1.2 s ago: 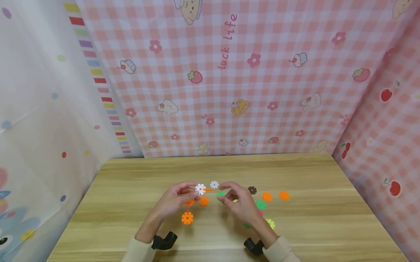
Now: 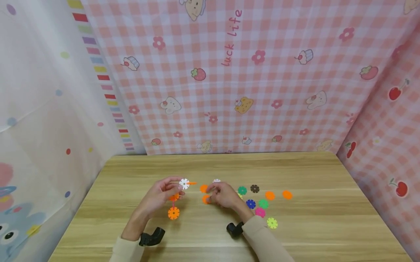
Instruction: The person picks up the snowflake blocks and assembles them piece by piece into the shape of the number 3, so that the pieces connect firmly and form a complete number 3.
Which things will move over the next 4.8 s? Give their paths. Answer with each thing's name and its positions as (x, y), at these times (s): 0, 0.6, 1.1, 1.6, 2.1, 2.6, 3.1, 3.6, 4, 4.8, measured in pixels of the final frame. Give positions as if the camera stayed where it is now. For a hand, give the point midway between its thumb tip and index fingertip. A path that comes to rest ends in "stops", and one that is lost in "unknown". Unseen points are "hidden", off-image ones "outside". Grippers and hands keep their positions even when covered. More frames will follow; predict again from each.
snowflake block chain: (175, 196) (178, 196) (182, 198) (183, 198) (187, 199) (191, 204) (192, 209) stops
orange snowflake block: (206, 199) (207, 199) (206, 199) (211, 187) (212, 186) (211, 188) (211, 189) (210, 192) (210, 193) (206, 191)
left hand: (184, 180) (188, 179) (190, 179) (192, 179) (196, 180) (202, 183) (204, 188) (204, 191) (205, 191) (201, 189)
right hand: (206, 193) (206, 195) (208, 194) (211, 182) (212, 181) (212, 182) (212, 185) (210, 188) (210, 189) (209, 184)

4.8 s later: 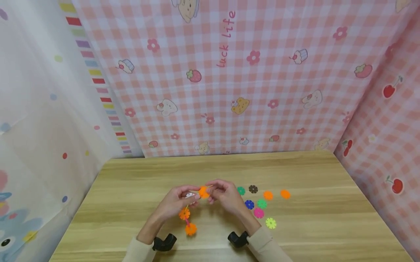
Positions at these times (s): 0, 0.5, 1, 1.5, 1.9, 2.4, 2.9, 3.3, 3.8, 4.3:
snowflake block chain: (186, 210) (180, 207) (176, 206) (177, 206) (180, 205) (180, 206) (185, 207) (188, 207) (191, 208) (195, 209)
orange snowflake block: (204, 192) (197, 189) (192, 187) (190, 186) (193, 184) (194, 186) (199, 186) (202, 188) (205, 189) (209, 190)
orange snowflake block: (202, 190) (202, 190) (202, 190) (204, 191) (205, 194) (205, 190) (209, 189) (210, 189) (212, 190) (216, 191)
left hand: (199, 190) (192, 187) (187, 185) (187, 184) (190, 182) (192, 183) (196, 183) (200, 184) (202, 186) (206, 187)
right hand: (206, 186) (205, 185) (202, 187) (202, 189) (205, 190) (206, 186) (210, 187) (210, 188) (212, 189) (216, 190)

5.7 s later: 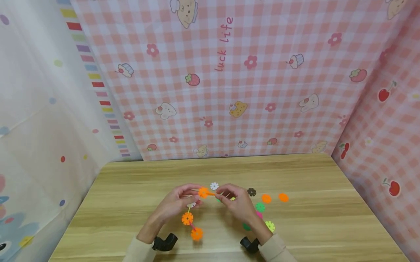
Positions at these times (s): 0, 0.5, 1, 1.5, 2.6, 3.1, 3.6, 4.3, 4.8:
snowflake block chain: (189, 211) (185, 209) (184, 217) (182, 218) (186, 217) (188, 216) stops
left hand: (201, 189) (195, 186) (201, 188) (201, 188) (205, 185) (207, 186) (210, 186) stops
right hand: (214, 191) (217, 185) (213, 182) (214, 184) (220, 186) stops

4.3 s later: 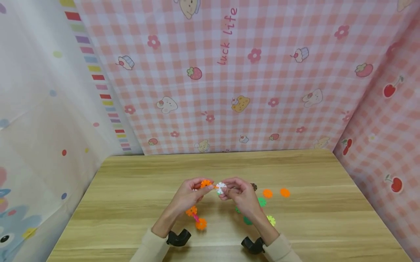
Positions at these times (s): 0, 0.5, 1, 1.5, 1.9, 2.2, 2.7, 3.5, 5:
orange snowflake block: (205, 183) (205, 184) (205, 183) (204, 182) (205, 183) (205, 182) (206, 182) (200, 185) (197, 189)
white snowflake block: (220, 187) (221, 187) (221, 187) (223, 183) (222, 185) (221, 185) (221, 185) (216, 184) (212, 187)

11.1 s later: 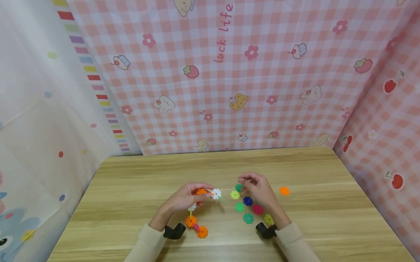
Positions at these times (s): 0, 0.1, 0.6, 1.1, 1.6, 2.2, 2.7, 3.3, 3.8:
white snowflake block: (216, 194) (217, 194) (217, 194) (216, 194) (216, 193) (215, 192) (211, 188) (209, 185) (207, 183)
light green snowflake block: (220, 199) (221, 199) (222, 200) (221, 199) (221, 198) (220, 197) (218, 192) (216, 188) (214, 187)
teal green snowflake block: (239, 188) (239, 188) (239, 188) (239, 188) (239, 188) (240, 188) (238, 185) (227, 193) (223, 190)
left hand: (212, 190) (212, 190) (214, 190) (211, 190) (211, 189) (210, 188) (208, 185) (208, 182) (211, 181)
right hand: (237, 177) (238, 177) (240, 181) (237, 183) (238, 184) (238, 185) (238, 181) (227, 187) (222, 185)

